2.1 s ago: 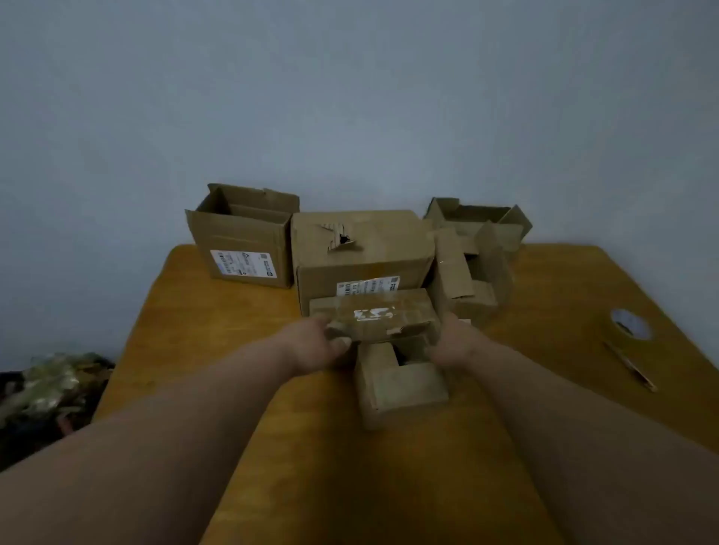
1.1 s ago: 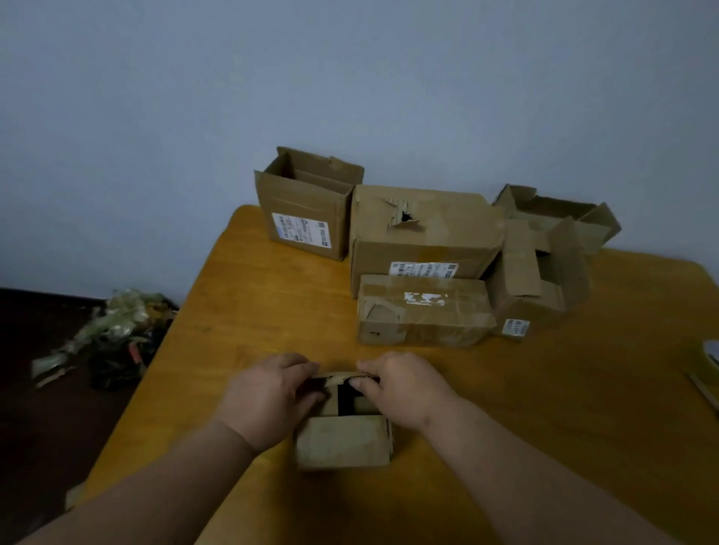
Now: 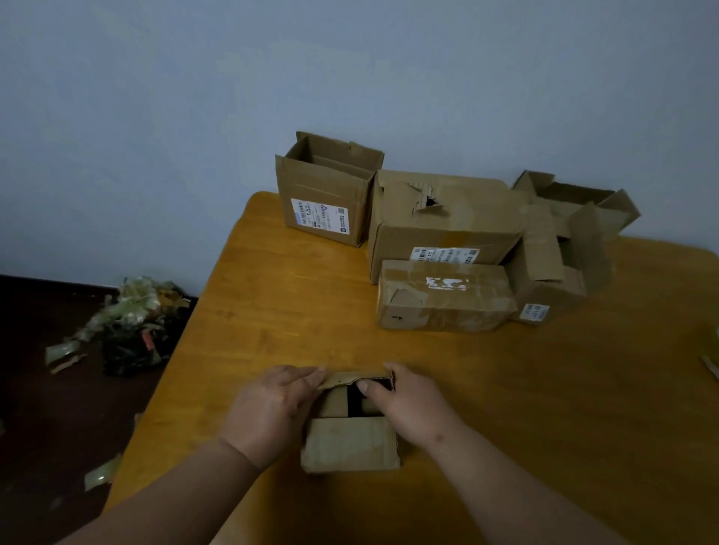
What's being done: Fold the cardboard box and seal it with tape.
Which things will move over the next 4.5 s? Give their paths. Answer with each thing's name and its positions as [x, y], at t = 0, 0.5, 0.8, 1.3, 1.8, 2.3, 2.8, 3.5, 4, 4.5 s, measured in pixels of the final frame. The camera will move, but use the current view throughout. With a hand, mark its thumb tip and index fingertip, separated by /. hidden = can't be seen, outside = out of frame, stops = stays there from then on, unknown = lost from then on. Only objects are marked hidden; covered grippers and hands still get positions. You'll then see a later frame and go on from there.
small cardboard box: [349, 423] [308, 411] [303, 412] [297, 409] [290, 414] [295, 411] [289, 412] [292, 416] stops
left hand: [323, 380]/[325, 375] [282, 396]/[280, 356] [273, 398]/[278, 361] [260, 363]/[252, 368] [303, 451]/[271, 347] [293, 438]/[260, 354] [251, 394]/[207, 324] [259, 394]/[265, 379] [266, 405]/[261, 358] [279, 406]/[272, 370]
right hand: [358, 377]/[375, 359] [339, 406]/[328, 383] [333, 390]/[325, 384] [320, 374]/[320, 369] [287, 384]/[321, 362] [302, 417]/[330, 360] [314, 412]/[313, 348] [300, 387]/[317, 378] [303, 416]/[320, 371] [289, 393]/[306, 356]

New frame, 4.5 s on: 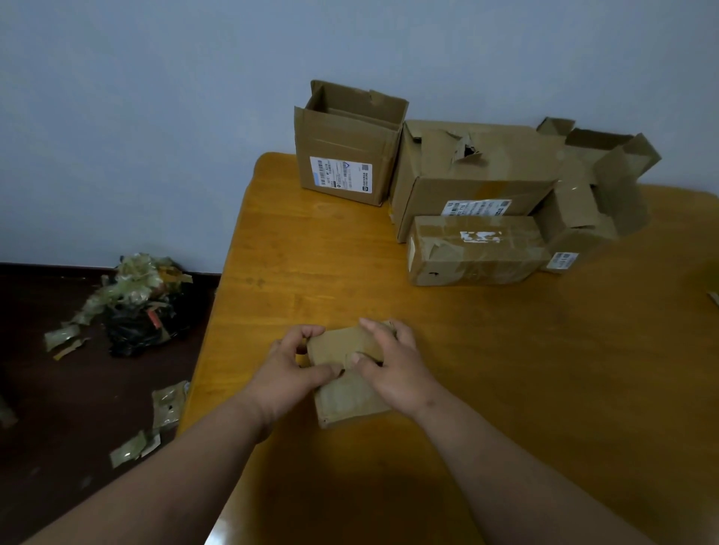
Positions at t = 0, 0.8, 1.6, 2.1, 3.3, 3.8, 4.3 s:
small cardboard box: [351, 376] [353, 376] [356, 367] [356, 365] [358, 347] stops
left hand: [345, 363]/[330, 330] [337, 359]/[331, 330] [342, 352]/[326, 316] [345, 359]/[329, 316] [437, 289]/[423, 247] [620, 298]/[607, 267] outside/[705, 287]
right hand: [349, 351]/[357, 316] [350, 362]/[369, 309] [362, 355]/[356, 321] [354, 354]/[356, 340] [452, 311]/[458, 291] [616, 323]/[610, 305] outside

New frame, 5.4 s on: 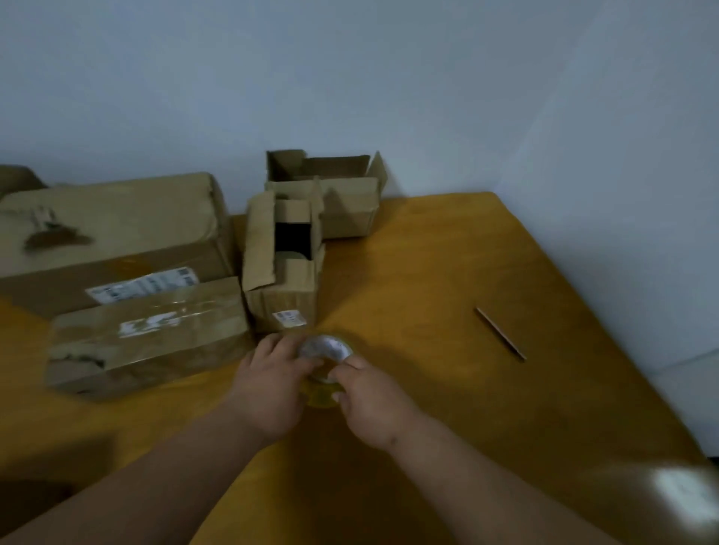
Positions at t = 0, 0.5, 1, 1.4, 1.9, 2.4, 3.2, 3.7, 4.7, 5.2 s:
roll of clear yellowish tape: [324, 369] [286, 400] [386, 352] [329, 362] [8, 516] outside outside outside outside outside
slim metal utility knife: [500, 334] [500, 334] [491, 321] [420, 366] [185, 544] outside stops
left hand: [309, 386]/[330, 347] [286, 420]/[292, 406] [404, 363]/[396, 346] [344, 373]/[334, 354] outside outside outside outside outside outside
right hand: [336, 387]/[327, 375] [360, 386]/[356, 359] [498, 345]/[499, 316] [425, 377]/[421, 376] [189, 517]/[190, 518] [51, 484]/[59, 424] outside outside outside outside

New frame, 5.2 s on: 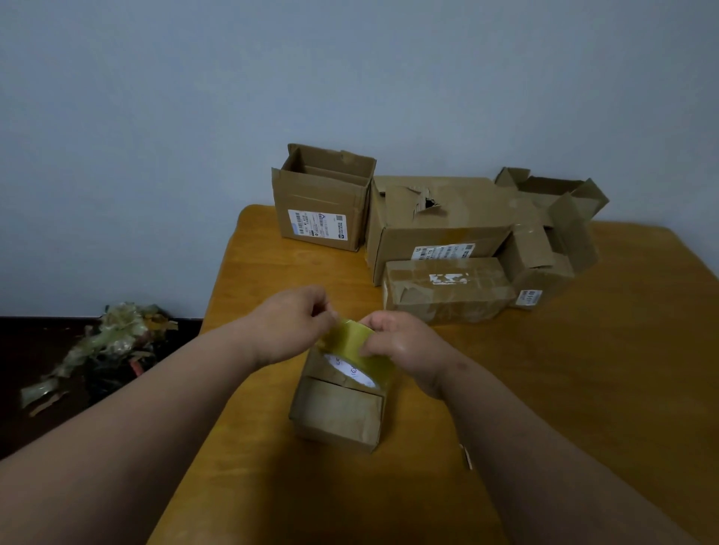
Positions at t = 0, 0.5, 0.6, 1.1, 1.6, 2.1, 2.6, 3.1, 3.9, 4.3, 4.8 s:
roll of clear yellowish tape: [357, 355] [373, 336] [375, 337] [401, 347] [417, 333] [434, 362] [442, 344] [425, 379] stops
slim metal utility knife: [465, 454] [465, 454] [465, 454] [465, 454] [465, 454] [465, 454] [465, 454] [465, 454] [435, 431] [426, 421] [434, 425]
left hand: [339, 316]/[334, 323] [348, 303]/[346, 308] [344, 299]/[344, 303] [340, 291]/[342, 295] [352, 273]/[355, 278] [395, 325]/[396, 331] [428, 346]/[431, 352] [427, 399]/[432, 411] [402, 454]/[403, 468] [400, 455]/[399, 469] [396, 453]/[396, 466]
right hand: [353, 349]/[348, 342] [358, 334]/[366, 330] [362, 333]/[371, 332] [387, 327]/[403, 343] [407, 318]/[418, 325] [431, 362]/[441, 345] [436, 361]/[436, 350] [446, 417]/[466, 397] [446, 433]/[443, 432] [441, 420]/[434, 422] [446, 435]/[435, 435]

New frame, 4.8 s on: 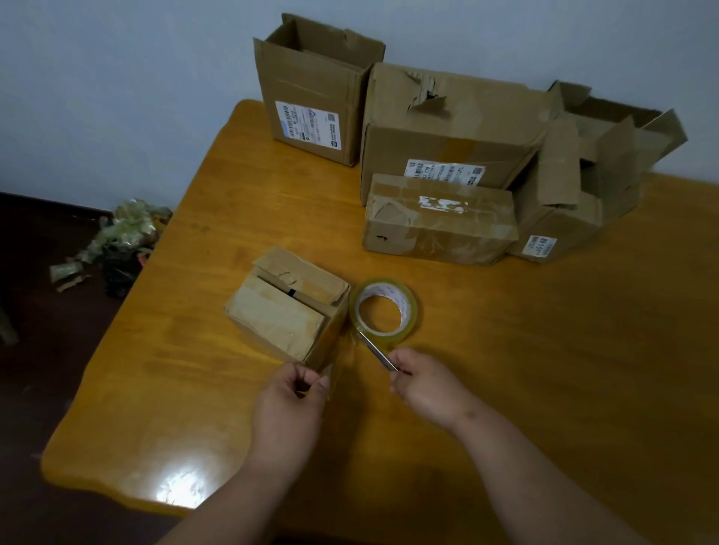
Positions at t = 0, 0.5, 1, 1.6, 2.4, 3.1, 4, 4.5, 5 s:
slim metal utility knife: [384, 360] [378, 361] [377, 363] [378, 371] [389, 378] [400, 392] [398, 414] [410, 403] [409, 398]
cut strip of clear tape: hidden hidden hidden hidden hidden hidden [350, 425] [370, 441] [348, 409]
left hand: [324, 375]/[319, 387] [325, 377]/[321, 389] [328, 378]/[325, 389] [324, 363]/[322, 372] [357, 409]/[342, 358] [340, 440]/[356, 341] [329, 443]/[357, 341] [357, 451]/[359, 348] [329, 418]/[338, 327]
right hand: [390, 371]/[378, 368] [384, 369]/[392, 386] [383, 369]/[391, 381] [397, 373]/[392, 380] [402, 374]/[413, 390] [420, 392]/[417, 399] [411, 409]/[413, 420] [417, 402]/[418, 388] [386, 365]/[359, 387]

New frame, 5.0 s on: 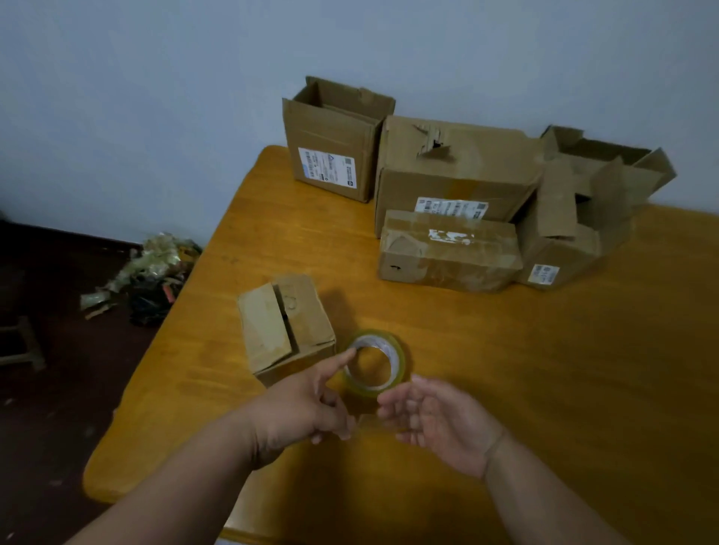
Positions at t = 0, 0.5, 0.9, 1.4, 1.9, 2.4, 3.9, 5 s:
small cardboard box: [286, 328] [286, 328] [286, 328] [282, 343] [283, 353] [285, 337] [284, 332] [279, 339]
cut strip of clear tape: [368, 425] [303, 339] [304, 287] [321, 297] [305, 292] [284, 298] [284, 307] hidden
left hand: [351, 432]/[358, 348] [282, 321]/[266, 248] [250, 247]/[253, 209] [264, 325]/[279, 265] [262, 324]/[282, 292] [254, 317]/[262, 292] [263, 312]/[283, 299] [273, 297]/[281, 299]
right hand: [403, 383]/[378, 405] [323, 335]/[323, 340] [312, 304]/[309, 305] [332, 313]/[330, 314] [316, 307]/[319, 308] [281, 308]/[283, 315] [266, 321]/[270, 317] [296, 317]/[291, 316]

